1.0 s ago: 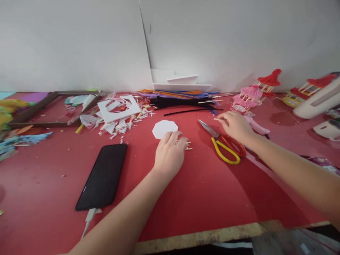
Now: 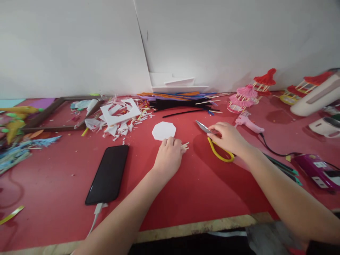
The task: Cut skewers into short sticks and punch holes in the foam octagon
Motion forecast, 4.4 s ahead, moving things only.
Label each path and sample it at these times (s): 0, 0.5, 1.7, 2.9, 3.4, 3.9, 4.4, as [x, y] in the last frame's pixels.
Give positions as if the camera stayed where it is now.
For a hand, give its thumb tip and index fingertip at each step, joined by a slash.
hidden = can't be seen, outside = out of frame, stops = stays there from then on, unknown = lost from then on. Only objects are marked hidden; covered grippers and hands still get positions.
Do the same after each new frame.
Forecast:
bunch of short wooden sticks: [183, 147] [187, 151] [189, 152] [186, 152] [186, 152] [187, 151] [174, 159]
left hand: [182, 149]/[180, 148] [182, 151]/[185, 155] [190, 154]/[194, 152] [194, 152]/[192, 153] [194, 152]/[193, 153] [193, 152]/[195, 154] [164, 127]/[169, 146]
right hand: [209, 134]/[208, 132] [206, 135]/[203, 133] [194, 153]/[186, 140] [198, 151]/[190, 149] [199, 150]/[190, 147] [199, 149]/[191, 146] [187, 163]/[191, 155]

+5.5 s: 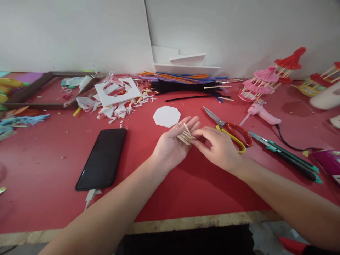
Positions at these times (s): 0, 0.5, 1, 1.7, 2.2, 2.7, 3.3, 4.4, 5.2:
white foam octagon: [167, 116] [167, 116] [167, 116] [167, 116] [167, 116] [167, 116] [167, 116] [189, 159] [194, 157]
bunch of short wooden sticks: [185, 137] [183, 134] [172, 130] [191, 146] [188, 144] [188, 143] [195, 144] hidden [188, 124]
short wooden stick: [187, 129] [189, 129] [196, 126] [208, 121] [208, 126] [210, 124] [210, 123] hidden [216, 123]
left hand: [187, 126]/[189, 118] [192, 131]/[192, 122] [181, 127]/[182, 125] [202, 158]/[195, 139] [190, 134]/[189, 127] [194, 174]/[188, 136] [204, 146]/[194, 128] [198, 177]/[185, 139] [200, 173]/[190, 148]
right hand: [194, 141]/[192, 138] [197, 139]/[193, 135] [205, 128]/[204, 125] [213, 118]/[215, 109] [208, 127]/[218, 104] [210, 125]/[221, 100] [210, 123]/[206, 120] [179, 143]/[172, 132] [212, 126]/[206, 120]

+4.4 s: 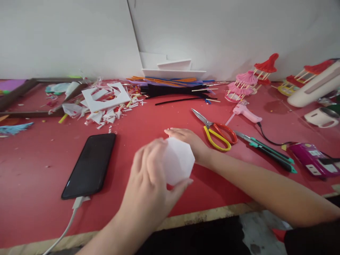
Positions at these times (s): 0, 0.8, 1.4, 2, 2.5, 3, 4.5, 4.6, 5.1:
white foam octagon: [175, 161] [183, 158] [181, 156] [179, 156] [179, 156] [180, 157] stops
short wooden stick: hidden [200, 125] [195, 135] [197, 137] [195, 141] [195, 143] [194, 141] stops
left hand: [185, 177]/[169, 141] [189, 174]/[179, 150] [195, 172]/[197, 156] [190, 170]/[198, 157] [190, 170]/[194, 159] [194, 177]/[195, 160] [150, 155]/[148, 140] [177, 162]/[178, 148] [214, 175]/[203, 158]
right hand: [168, 146]/[162, 135] [197, 128]/[192, 123] [195, 136]/[196, 131] [196, 137]/[198, 133] [194, 144]/[195, 138] [194, 146]/[196, 142] [193, 145]/[196, 140] [192, 144]/[197, 140] [192, 141]/[196, 137]

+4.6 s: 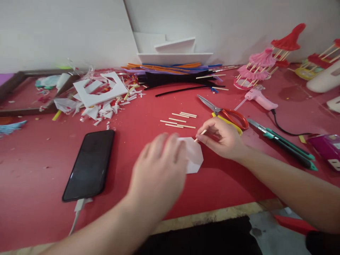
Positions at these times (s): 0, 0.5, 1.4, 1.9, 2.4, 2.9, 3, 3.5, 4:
left hand: [182, 160]/[182, 144] [222, 171]/[209, 153] [219, 169]/[210, 155] [221, 173]/[212, 155] [221, 173]/[208, 156] [216, 172]/[209, 156] [215, 172]/[209, 156] [219, 172]/[208, 157] [207, 167]/[207, 155]

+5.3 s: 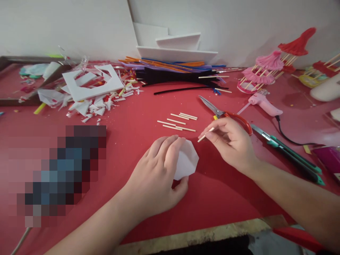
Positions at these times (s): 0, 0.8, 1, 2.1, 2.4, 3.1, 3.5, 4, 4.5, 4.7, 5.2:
short wooden stick: [206, 135] [202, 148] [202, 148] [203, 149] [202, 151] stops
left hand: [182, 174]/[184, 143] [184, 174]/[180, 135] [186, 174]/[181, 135] [187, 170]/[184, 136] [187, 170]/[184, 137] [188, 171]/[184, 137] stops
right hand: [207, 135]/[209, 133] [202, 150]/[203, 147] [201, 149]/[202, 147] [202, 152]/[204, 152] [201, 152]/[204, 153] [202, 152]/[204, 152] [203, 152]/[204, 153] stops

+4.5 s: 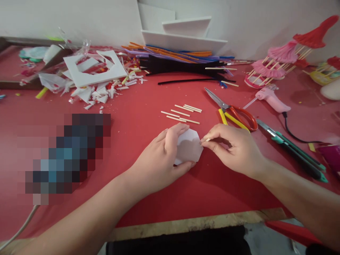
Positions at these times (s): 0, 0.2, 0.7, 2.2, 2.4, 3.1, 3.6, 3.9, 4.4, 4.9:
short wooden stick: [206, 142] [206, 142] [207, 144] [206, 143] [206, 143] [207, 143] [205, 145] [205, 143] [218, 126] [210, 130]
left hand: [190, 162]/[189, 129] [190, 162]/[190, 129] [189, 162]/[190, 129] [189, 162]/[188, 129] [189, 162]/[189, 130] [190, 163]/[190, 130] [190, 162]/[190, 130] [191, 162]/[193, 141] [197, 164]/[186, 139] [198, 171]/[207, 155]
right hand: [206, 143]/[206, 145] [206, 143]/[208, 145] [206, 144]/[208, 147] [206, 144]/[206, 146] [204, 144]/[206, 146] [208, 145]/[200, 140] [204, 146]/[203, 146] [206, 144]/[200, 142] [219, 126]/[218, 121] [210, 130]/[209, 127]

